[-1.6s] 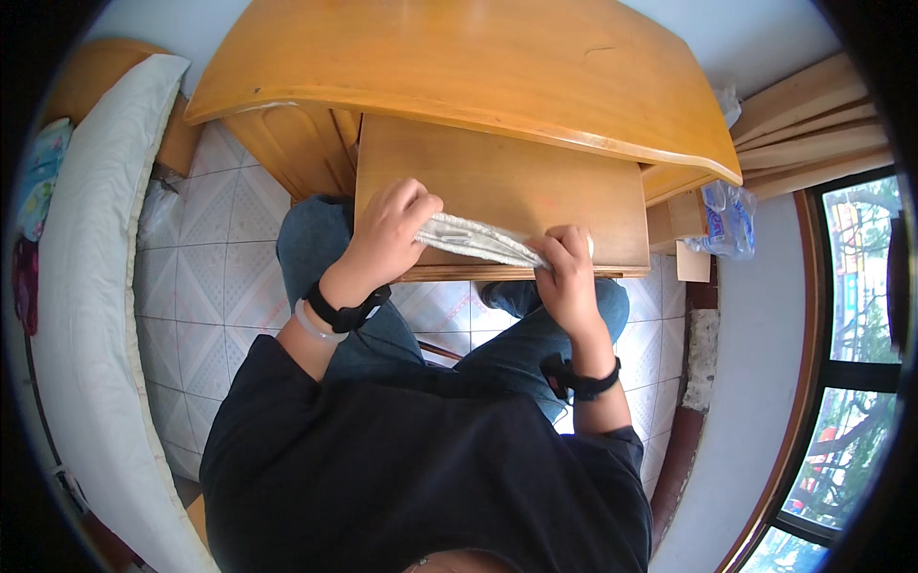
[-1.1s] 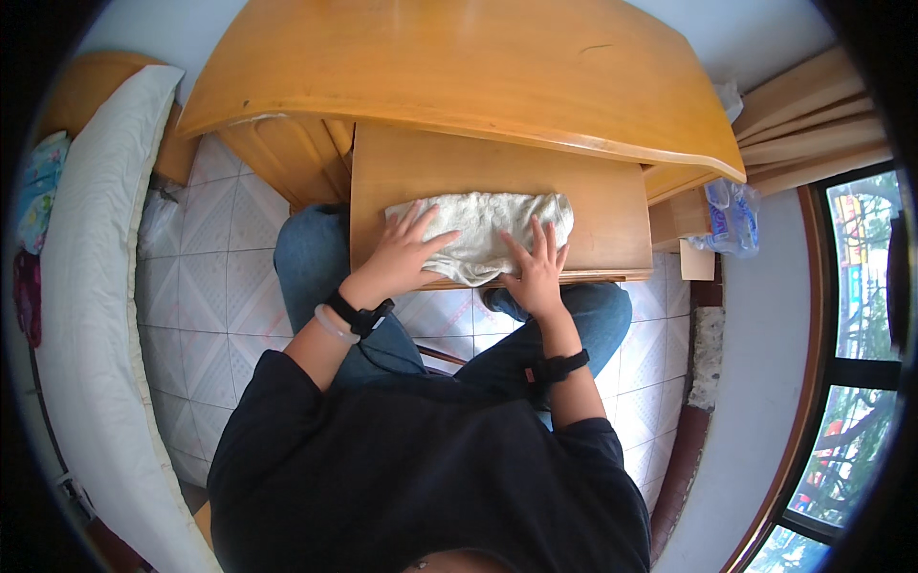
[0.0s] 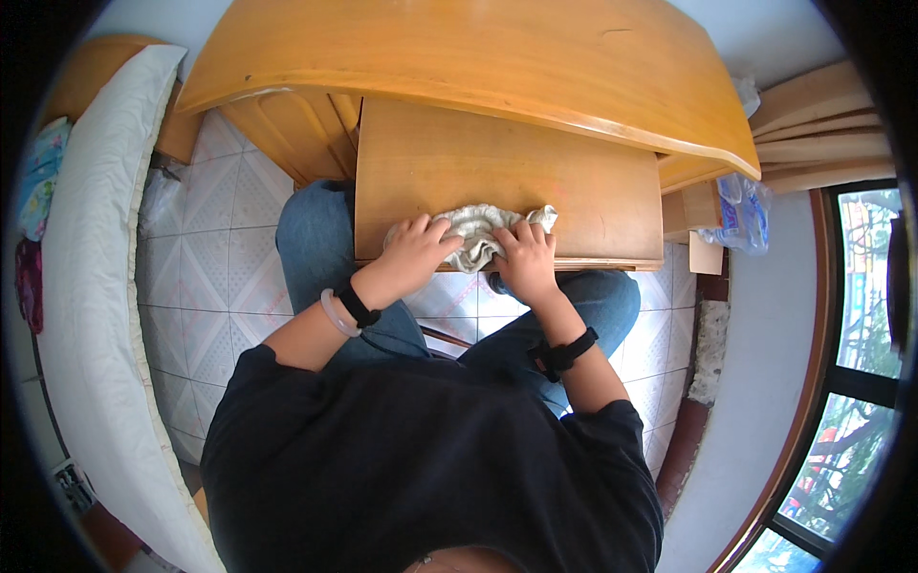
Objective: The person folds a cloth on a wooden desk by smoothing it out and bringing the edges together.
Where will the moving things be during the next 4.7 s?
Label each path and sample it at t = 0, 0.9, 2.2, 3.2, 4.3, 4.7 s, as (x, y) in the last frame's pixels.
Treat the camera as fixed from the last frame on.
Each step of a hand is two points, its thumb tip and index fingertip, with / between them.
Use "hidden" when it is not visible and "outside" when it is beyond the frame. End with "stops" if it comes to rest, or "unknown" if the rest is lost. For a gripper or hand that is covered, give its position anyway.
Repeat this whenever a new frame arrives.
off-white cloth: (476, 233) (478, 224) (579, 168) (577, 154) (495, 203) (502, 172)
left hand: (435, 247)/(459, 238) (438, 244)/(456, 236) (543, 182)/(554, 176) (551, 127)/(550, 120) (455, 200)/(469, 197) (463, 195)/(477, 183)
right hand: (500, 251)/(496, 229) (503, 245)/(496, 225) (586, 190)/(588, 172) (586, 162)/(588, 145) (524, 224)/(516, 196) (526, 206)/(520, 181)

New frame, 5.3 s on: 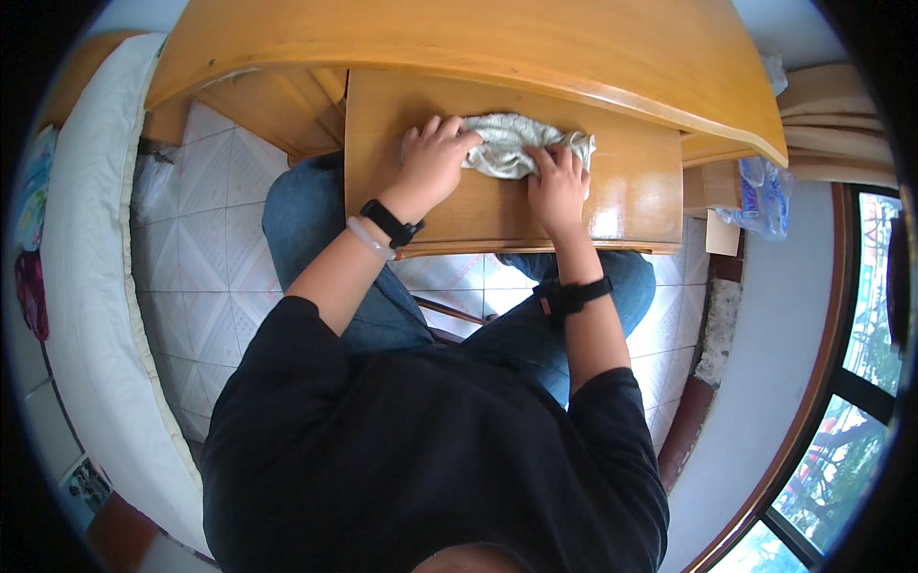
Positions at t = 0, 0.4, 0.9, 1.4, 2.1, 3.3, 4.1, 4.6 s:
off-white cloth: (502, 146) (497, 191) (500, 208) (490, 215) (490, 215) (490, 215) (480, 127) (462, 213)
left hand: (460, 150)/(480, 141) (455, 222)/(470, 201) (453, 225)/(468, 207) (279, 161)/(288, 135) (72, 209)/(67, 200) (453, 210)/(459, 195) (432, 139)/(457, 126) (414, 223)/(440, 208)
right hand: (534, 170)/(529, 146) (530, 219)/(521, 191) (523, 233)/(520, 202) (433, 366)/(437, 349) (335, 360)/(351, 349) (396, 303)/(392, 274) (502, 154)/(506, 129) (500, 234)/(488, 205)

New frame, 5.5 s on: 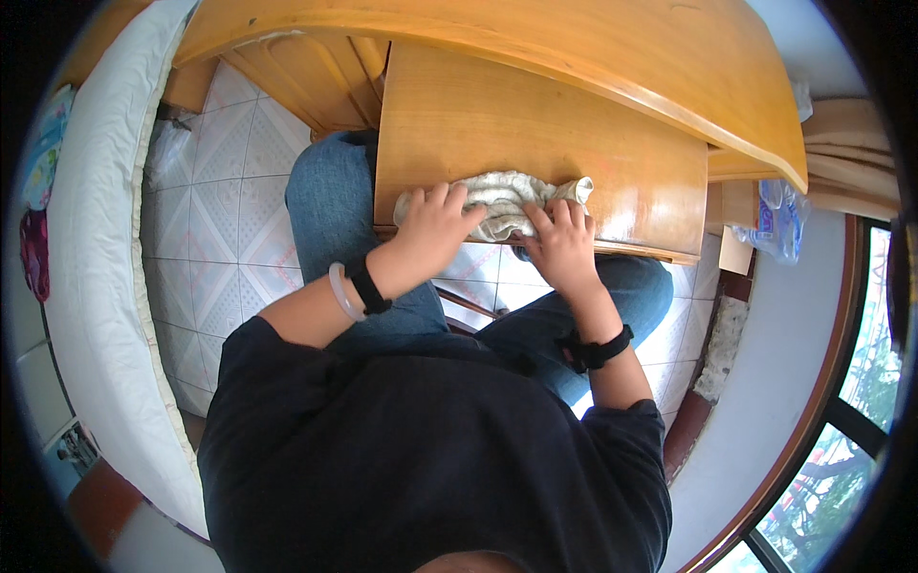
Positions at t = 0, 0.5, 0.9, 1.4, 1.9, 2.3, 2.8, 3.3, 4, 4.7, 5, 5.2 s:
off-white cloth: (501, 203) (517, 119) (509, 197) (523, 132) (522, 148) (511, 199) (531, 120) (517, 124) stops
left hand: (455, 211)/(480, 197) (478, 123)/(497, 113) (467, 214)/(488, 199) (491, 123)/(513, 111) (488, 154)/(507, 141) (474, 215)/(493, 206) (496, 121)/(515, 114) (477, 231)/(490, 207) (467, 238)/(477, 217) (483, 260)/(477, 254) stops
right hand: (529, 228)/(529, 199) (536, 137)/(547, 120) (530, 224)/(535, 196) (542, 140)/(552, 122) (538, 171)/(547, 150) (531, 224)/(531, 199) (548, 140)/(554, 122) stops

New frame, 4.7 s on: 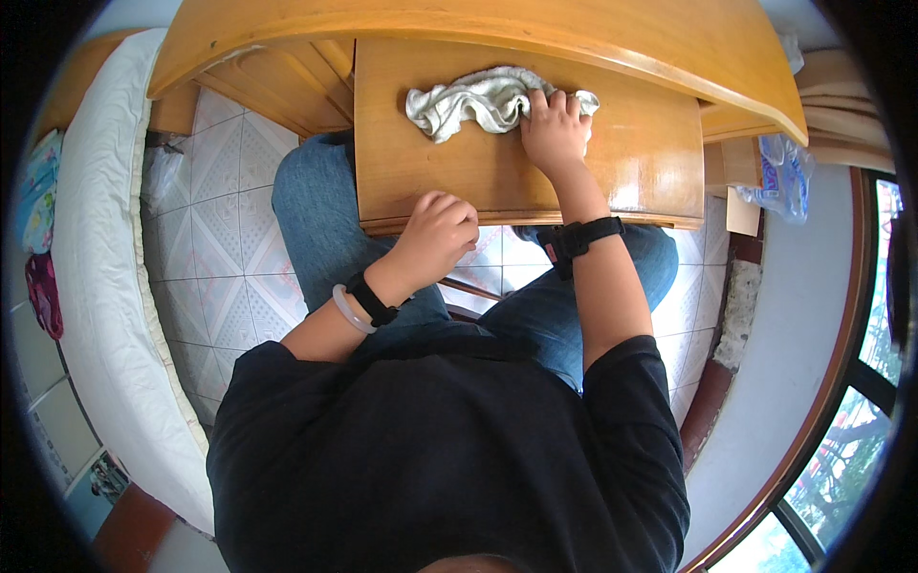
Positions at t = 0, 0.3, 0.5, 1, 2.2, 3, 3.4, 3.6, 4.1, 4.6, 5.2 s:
off-white cloth: (496, 102) (497, 101) (497, 101) (496, 100) (497, 155) (502, 163) (506, 145) (512, 105) (519, 98) (499, 169) (518, 84)
left hand: (475, 245)/(468, 239) (476, 244)/(468, 240) (472, 239)/(467, 236) (466, 181)/(469, 160) (458, 154)/(481, 137) (462, 171)/(485, 154) (466, 144)/(488, 128) (480, 107)/(500, 88) (478, 108)/(496, 91) (460, 179)/(481, 163) (480, 91)/(497, 73)
right hand: (524, 115)/(534, 95) (524, 114)/(534, 94) (524, 113)/(534, 95) (525, 117)/(534, 96) (525, 167)/(525, 141) (532, 191)/(528, 167) (533, 152)/(532, 131) (539, 112)/(538, 95) (538, 115)/(541, 98) (522, 188)/(522, 166) (539, 92)/(539, 76)

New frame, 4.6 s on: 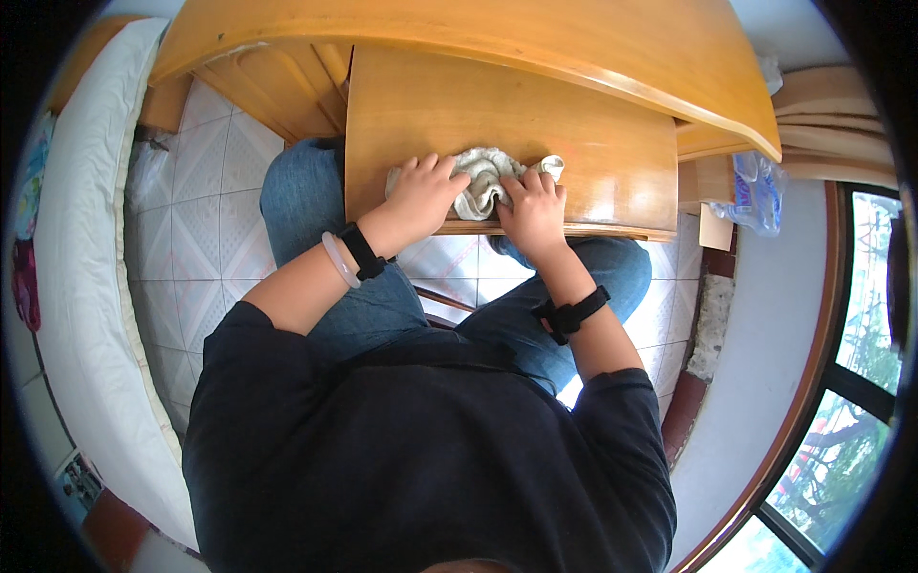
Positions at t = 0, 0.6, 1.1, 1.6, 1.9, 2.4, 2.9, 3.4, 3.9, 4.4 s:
off-white cloth: (480, 182) (504, 101) (490, 136) (485, 184) (496, 137) (494, 126) (513, 194) (640, 209) (490, 186) (389, 202)
left hand: (444, 190)/(464, 175) (467, 105)/(484, 88) (456, 151)/(470, 133) (451, 197)/(465, 180) (466, 141)/(479, 117) (461, 140)/(474, 120) (483, 205)/(497, 189) (612, 218)/(624, 208) (426, 194)/(445, 184) (357, 220)/(375, 205)
right hand: (502, 201)/(503, 179) (523, 109)/(524, 94) (507, 163)/(512, 140) (501, 199)/(506, 179) (509, 145)/(516, 126) (507, 151)/(519, 132) (555, 216)/(550, 190) (656, 225)/(659, 206) (500, 215)/(501, 190) (439, 221)/(429, 192)

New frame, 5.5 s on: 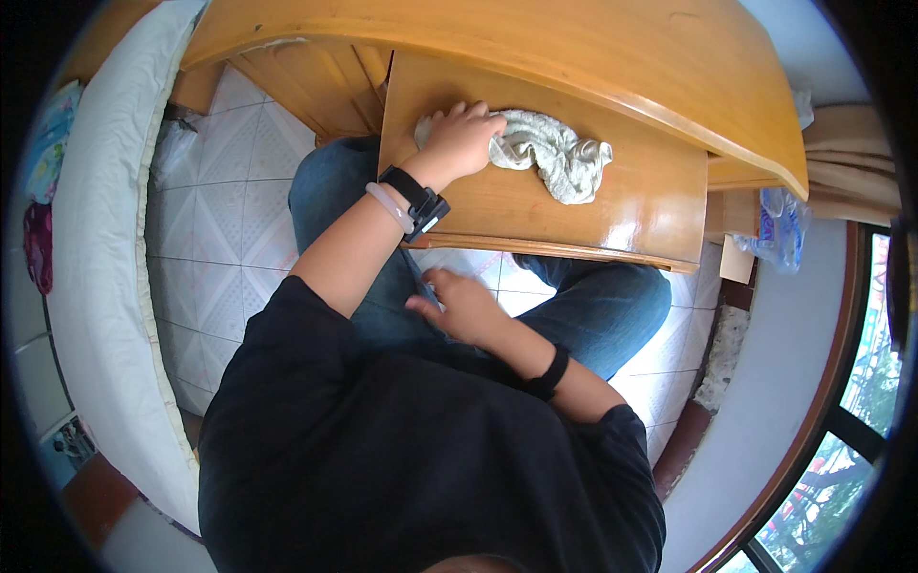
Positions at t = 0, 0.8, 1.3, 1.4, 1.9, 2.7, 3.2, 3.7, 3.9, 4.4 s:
off-white cloth: (528, 145) (529, 146) (520, 141) (518, 150) (516, 186) (512, 199) (527, 150) (528, 154) (516, 201) (522, 156)
left hand: (476, 137)/(494, 130) (478, 147)/(500, 133) (478, 153)/(500, 134) (475, 168)/(496, 150) (489, 202)/(499, 178) (479, 216)/(488, 199) (505, 158)/(510, 139) (497, 176)/(504, 160) (489, 224)/(497, 201) (507, 165)/(509, 144)
right hand: (413, 301)/(429, 279) (390, 312)/(390, 299) (533, 170)/(549, 142) (529, 189)/(546, 161) (535, 195)/(545, 170) (518, 226)/(537, 192) (542, 152)/(549, 128) (533, 180)/(545, 150) (522, 224)/(533, 190) (536, 165)/(544, 135)

